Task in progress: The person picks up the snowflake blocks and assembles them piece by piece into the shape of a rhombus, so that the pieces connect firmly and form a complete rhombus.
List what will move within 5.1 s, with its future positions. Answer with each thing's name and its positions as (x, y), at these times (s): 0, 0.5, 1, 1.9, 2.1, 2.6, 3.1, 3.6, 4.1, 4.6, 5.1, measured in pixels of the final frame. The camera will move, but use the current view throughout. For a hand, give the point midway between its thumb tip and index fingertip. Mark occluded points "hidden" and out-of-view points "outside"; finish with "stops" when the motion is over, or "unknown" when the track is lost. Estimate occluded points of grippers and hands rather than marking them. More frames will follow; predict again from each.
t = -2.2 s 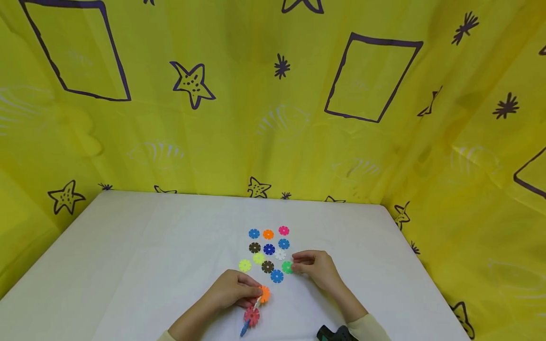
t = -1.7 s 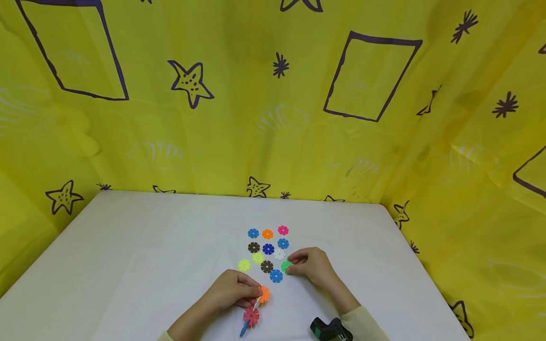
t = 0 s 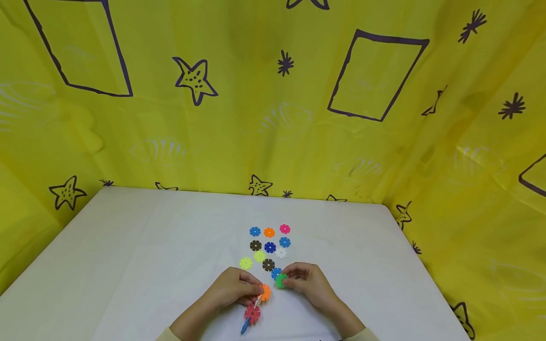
chain of interlocked snowflake blocks: (258, 302) (257, 302) (258, 302) (257, 303) (258, 303) (259, 309) (261, 313) (261, 313) (260, 314) stops
green snowflake block: (282, 281) (277, 287) (276, 289) (272, 290) (272, 289) (271, 292) (269, 294) (269, 293) (268, 294) stops
left hand: (268, 292) (268, 292) (268, 291) (267, 293) (268, 293) (270, 294) (270, 299) (269, 299) (268, 300) (266, 303) (264, 302)
right hand: (285, 280) (280, 286) (278, 288) (275, 290) (274, 290) (273, 292) (271, 292) (273, 291) (286, 269) (280, 273) (279, 275)

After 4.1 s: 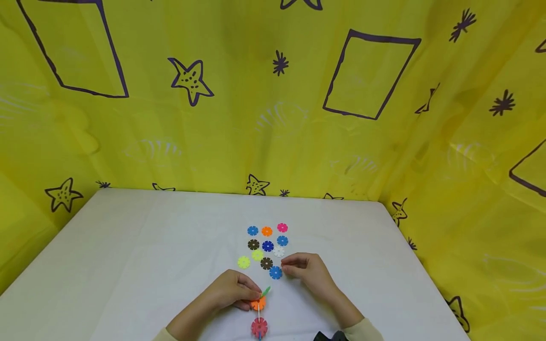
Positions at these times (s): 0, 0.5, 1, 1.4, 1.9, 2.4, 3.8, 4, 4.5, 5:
chain of interlocked snowflake blocks: (258, 312) (257, 314) (256, 314) (257, 314) (256, 314) (257, 314) (257, 312) (257, 312) (255, 315) (251, 323)
green snowflake block: (266, 292) (263, 294) (263, 294) (264, 293) (264, 294) (264, 294) (264, 293) (264, 293) (260, 295) (254, 301)
light blue snowflake block: (276, 273) (275, 273) (274, 273) (276, 271) (277, 278) (275, 280) (269, 287) (269, 287) (265, 288) (259, 293)
right hand: (284, 267) (278, 271) (277, 274) (279, 273) (279, 272) (278, 275) (271, 282) (271, 282) (270, 283) (264, 288)

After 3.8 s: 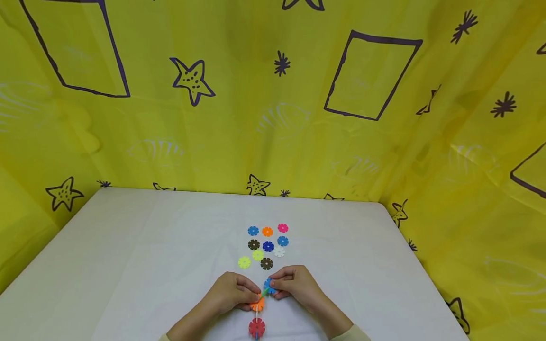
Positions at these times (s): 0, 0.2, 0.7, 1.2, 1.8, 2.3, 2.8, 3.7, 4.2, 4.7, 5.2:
chain of interlocked snowflake blocks: (257, 312) (257, 312) (255, 315) (251, 323) stops
green snowflake block: (264, 293) (265, 293) (260, 295) (254, 301) stops
light blue snowflake block: (270, 287) (270, 287) (266, 288) (259, 293) stops
brown snowflake block: (266, 263) (266, 263) (266, 263) (266, 263) (266, 263) (266, 263) (266, 263) (266, 264) (266, 265) (267, 268) (268, 280)
right hand: (272, 282) (271, 282) (270, 283) (264, 288) (265, 288) (272, 270) (272, 259) (269, 265) (271, 265) (271, 266) (272, 278)

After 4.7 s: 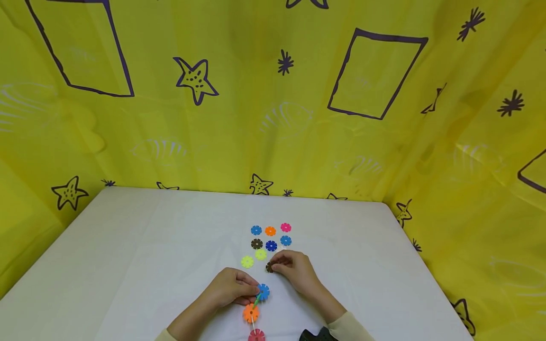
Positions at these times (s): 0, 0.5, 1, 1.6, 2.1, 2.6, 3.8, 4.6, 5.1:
brown snowflake block: (270, 267) (271, 279) (271, 284) (269, 287) stops
right hand: (274, 265) (275, 278) (274, 283) (272, 286) (271, 288) (270, 288) (269, 286) (271, 282) (283, 264)

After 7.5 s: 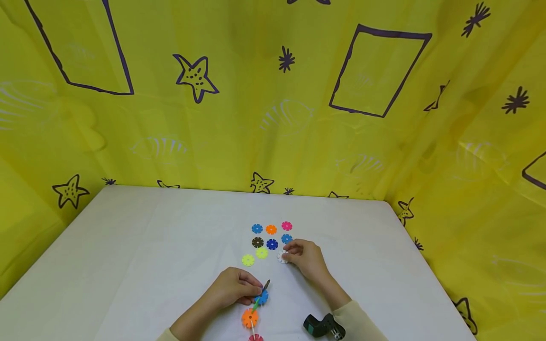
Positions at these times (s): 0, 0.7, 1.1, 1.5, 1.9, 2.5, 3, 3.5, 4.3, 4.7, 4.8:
white snowflake block: (282, 257) (277, 265) (274, 271) (271, 273) (269, 277) (267, 277) (267, 276) (267, 277) (263, 279) stops
left hand: (267, 293) (268, 292) (268, 292) (267, 292) (266, 292) (265, 291) (267, 290) (265, 285) (265, 278) stops
right hand: (287, 254) (281, 262) (278, 267) (276, 270) (274, 274) (272, 274) (273, 272) (273, 273) (267, 277) stops

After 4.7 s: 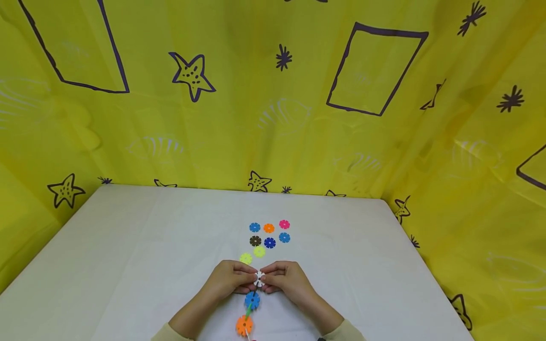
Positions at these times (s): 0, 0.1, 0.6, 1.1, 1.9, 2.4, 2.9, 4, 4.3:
chain of interlocked snowflake blocks: (247, 332) (247, 332) (247, 332) (247, 332) (249, 327) stops
green snowflake block: (248, 312) (248, 312) (249, 312) (248, 312) (249, 305) stops
light blue snowflake block: (252, 300) (252, 300) (252, 300) (252, 300) (252, 293) stops
brown snowflake block: (256, 288) (256, 288) (256, 288) (256, 288) (256, 282) stops
white snowflake block: (259, 278) (259, 278) (260, 278) (259, 278) (259, 272) stops
left hand: (261, 277) (261, 277) (261, 277) (261, 278) (262, 270) stops
right hand: (264, 276) (264, 276) (265, 276) (266, 276) (266, 270) (266, 265) (268, 267) (293, 234) (290, 236)

